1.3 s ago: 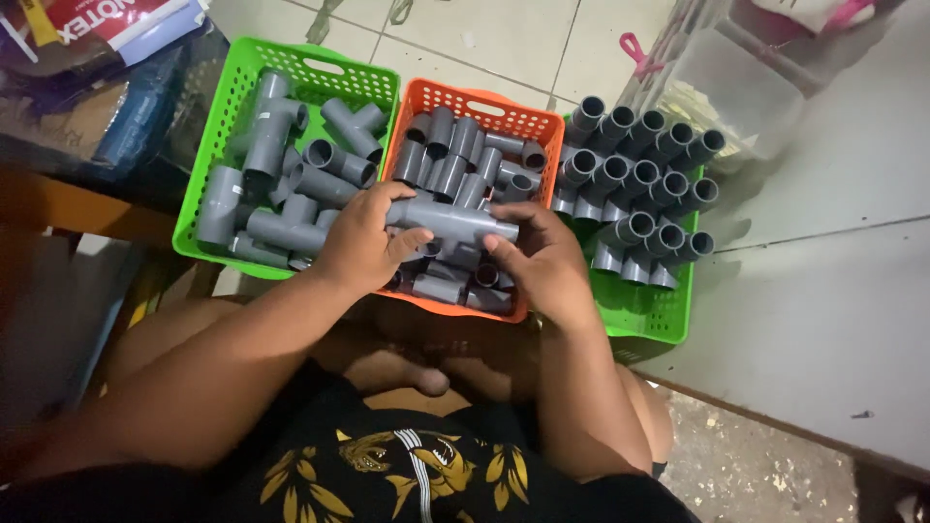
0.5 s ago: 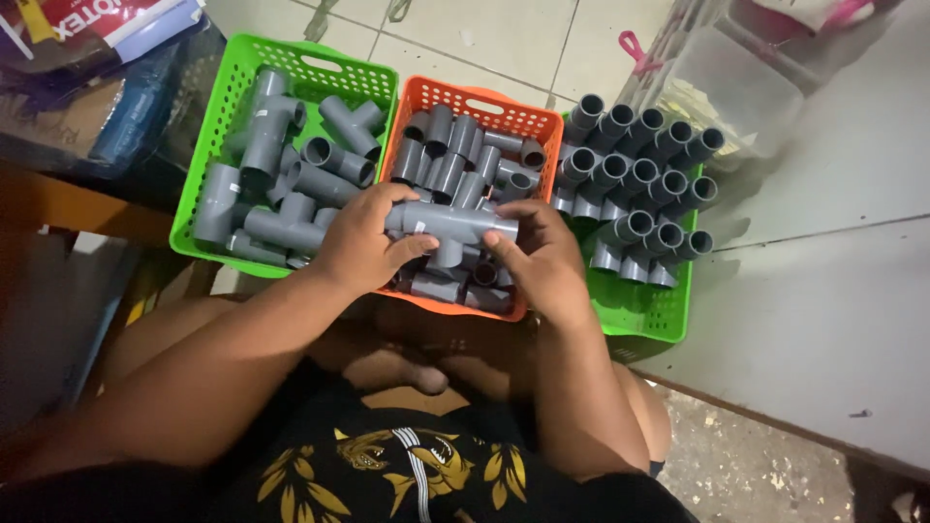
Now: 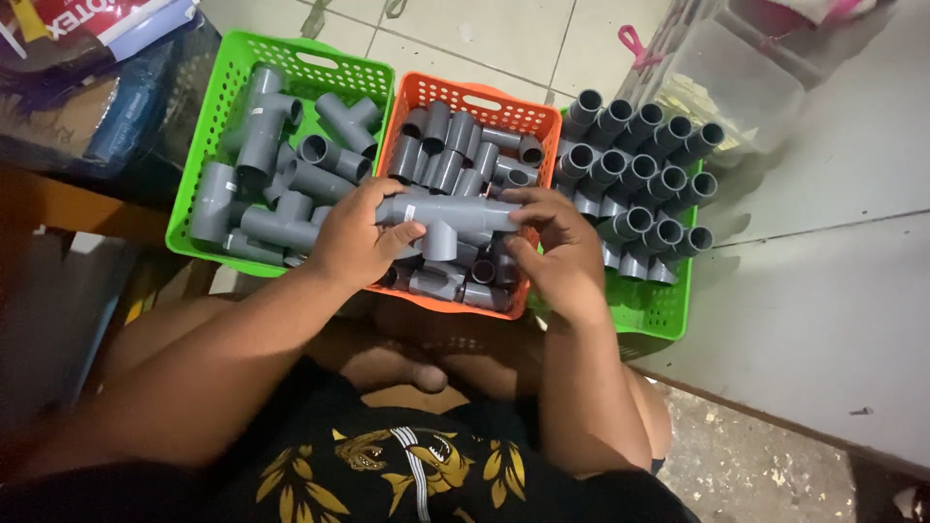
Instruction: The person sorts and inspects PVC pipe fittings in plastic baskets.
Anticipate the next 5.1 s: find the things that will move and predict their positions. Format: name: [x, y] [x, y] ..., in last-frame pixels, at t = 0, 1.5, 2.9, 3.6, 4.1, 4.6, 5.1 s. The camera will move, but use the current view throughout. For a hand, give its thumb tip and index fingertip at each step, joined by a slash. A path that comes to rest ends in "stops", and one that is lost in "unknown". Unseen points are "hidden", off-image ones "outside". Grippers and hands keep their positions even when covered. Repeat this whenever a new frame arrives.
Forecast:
left hand: [425, 221]/[400, 185] [418, 213]/[395, 185] [415, 212]/[396, 189] [415, 210]/[397, 187] [408, 206]/[394, 187] stops
right hand: [506, 235]/[514, 216] [499, 245]/[498, 196] [500, 244]/[490, 214] [494, 223]/[483, 199] [486, 239]/[485, 204] [511, 243]/[506, 191] [501, 230]/[505, 196]

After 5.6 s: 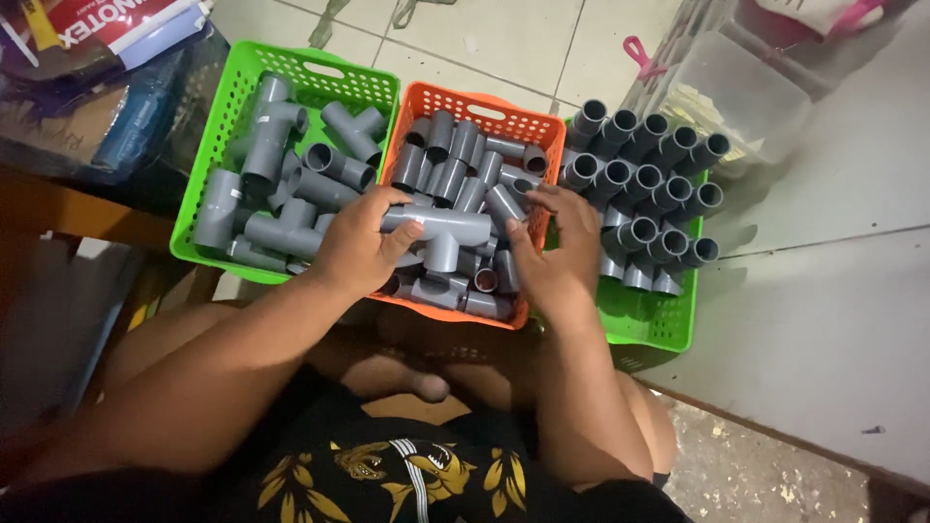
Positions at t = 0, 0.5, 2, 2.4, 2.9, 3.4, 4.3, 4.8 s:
left hand: [421, 219]/[406, 197] [432, 232]/[421, 204] [398, 213]/[409, 199] [416, 228]/[423, 201] [419, 249]/[402, 206] [406, 232]/[396, 202] [401, 226]/[390, 198] [427, 245]/[402, 204]
right hand: [514, 221]/[529, 196] [454, 264]/[463, 213] [492, 247]/[492, 205] [495, 235]/[486, 212] [501, 235]/[489, 222] [485, 240]/[492, 215] [484, 253]/[498, 223] [521, 214]/[503, 208]

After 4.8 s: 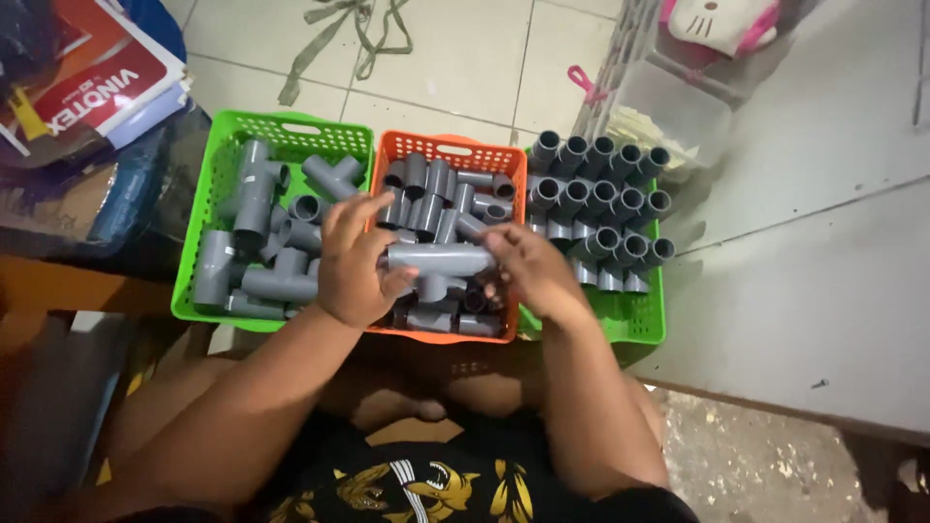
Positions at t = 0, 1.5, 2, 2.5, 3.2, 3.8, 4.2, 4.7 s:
gray PVC tee fitting: [437, 263] [431, 247] [431, 247] [425, 249] stops
left hand: [418, 275]/[390, 242] [393, 250]/[389, 216] [395, 246]/[392, 215] [389, 237]/[390, 212] [390, 237]/[386, 213] [389, 234]/[388, 212] [389, 233]/[387, 212] [383, 229]/[385, 216]
right hand: [497, 238]/[481, 234] [489, 237]/[485, 234] [483, 238]/[482, 230] [476, 250]/[476, 237] [461, 269]/[482, 230] [474, 250]/[476, 239] [481, 245]/[479, 238] [458, 276]/[473, 241]

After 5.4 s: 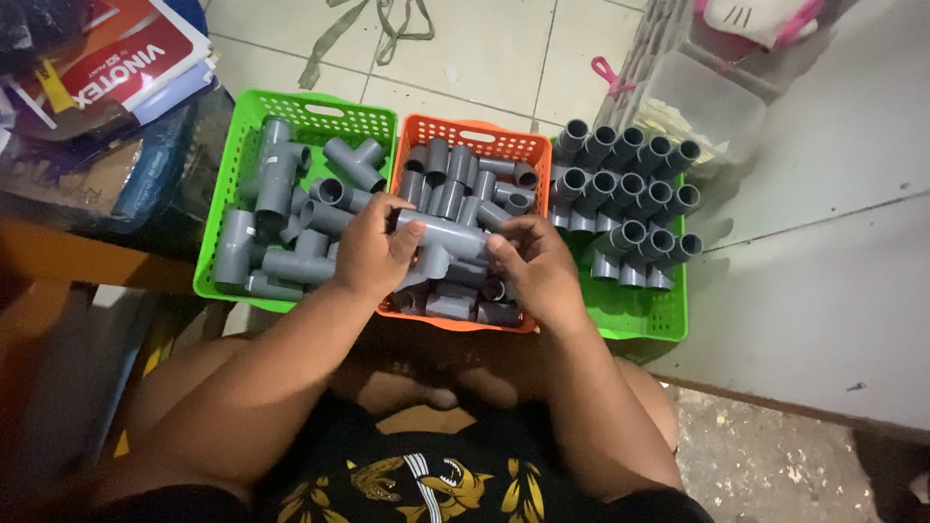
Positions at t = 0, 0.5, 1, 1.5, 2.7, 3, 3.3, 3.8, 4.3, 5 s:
left hand: [421, 219]/[407, 207] [417, 215]/[408, 204] [418, 214]/[410, 207] [417, 215]/[408, 205] [422, 218]/[405, 211] [422, 215]/[409, 210] [425, 214]/[425, 206] [456, 246]/[428, 214] [450, 236]/[430, 213] [447, 231]/[422, 211]
right hand: [492, 238]/[501, 226] [486, 246]/[486, 229] [478, 268]/[488, 234] [495, 241]/[492, 224] [475, 267]/[482, 230] [477, 258]/[484, 228] [480, 258]/[486, 228] [515, 228]/[507, 217] [493, 253]/[502, 219] [329, 449]/[324, 447]

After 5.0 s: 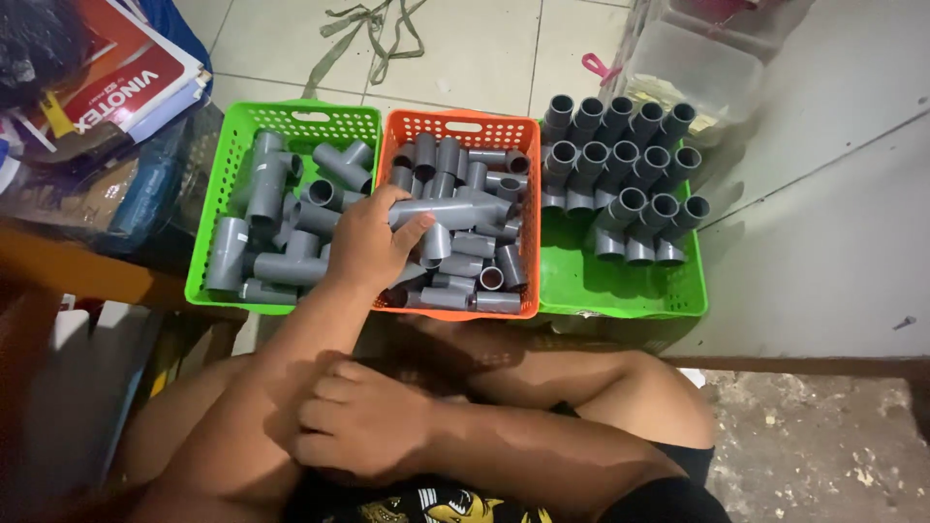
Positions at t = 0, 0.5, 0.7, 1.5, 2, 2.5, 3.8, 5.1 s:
short gray PVC coupling: [491, 208] [491, 208] [491, 208] [491, 209] [488, 206] [477, 222] [481, 235] [485, 203]
left hand: [431, 215]/[407, 201] [430, 216]/[411, 204] [420, 206]/[404, 209] [390, 202]/[392, 214] [370, 193]/[392, 196] [370, 199]/[393, 200] [432, 240]/[412, 209] [426, 236]/[405, 221]
right hand: [306, 443]/[304, 444] [327, 453]/[309, 432] [416, 294]/[396, 283] [495, 228]/[498, 193] [482, 234]/[491, 185] [476, 239]/[482, 204] [492, 222]/[486, 209] [485, 227]/[488, 203]

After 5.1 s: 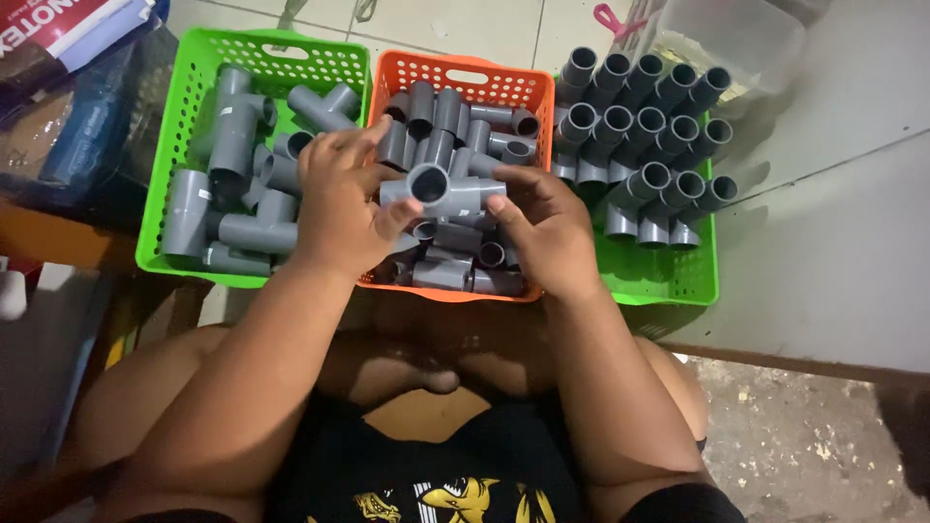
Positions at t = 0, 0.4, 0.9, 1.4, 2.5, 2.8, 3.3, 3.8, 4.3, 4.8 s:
gray PVC tee fitting: [436, 193] [446, 180] [445, 199] [458, 184] [453, 176] [453, 181] [453, 181] [453, 181] [453, 181] [461, 165]
left hand: [426, 207]/[399, 186] [422, 218]/[402, 148] [444, 235]/[428, 150] [453, 246]/[424, 213] [440, 216]/[432, 188] [432, 244]/[431, 157] [464, 305]/[510, 229] [471, 261]/[518, 223] [423, 126]/[417, 80] [449, 212]/[430, 146]
right hand: [491, 198]/[496, 171] [512, 188]/[503, 169] [509, 190]/[502, 175] [526, 183]/[522, 164] [474, 211]/[483, 191] [462, 228]/[484, 170] [507, 347]/[422, 270] [498, 252]/[448, 260] [466, 221]/[481, 170] [478, 205]/[491, 166]

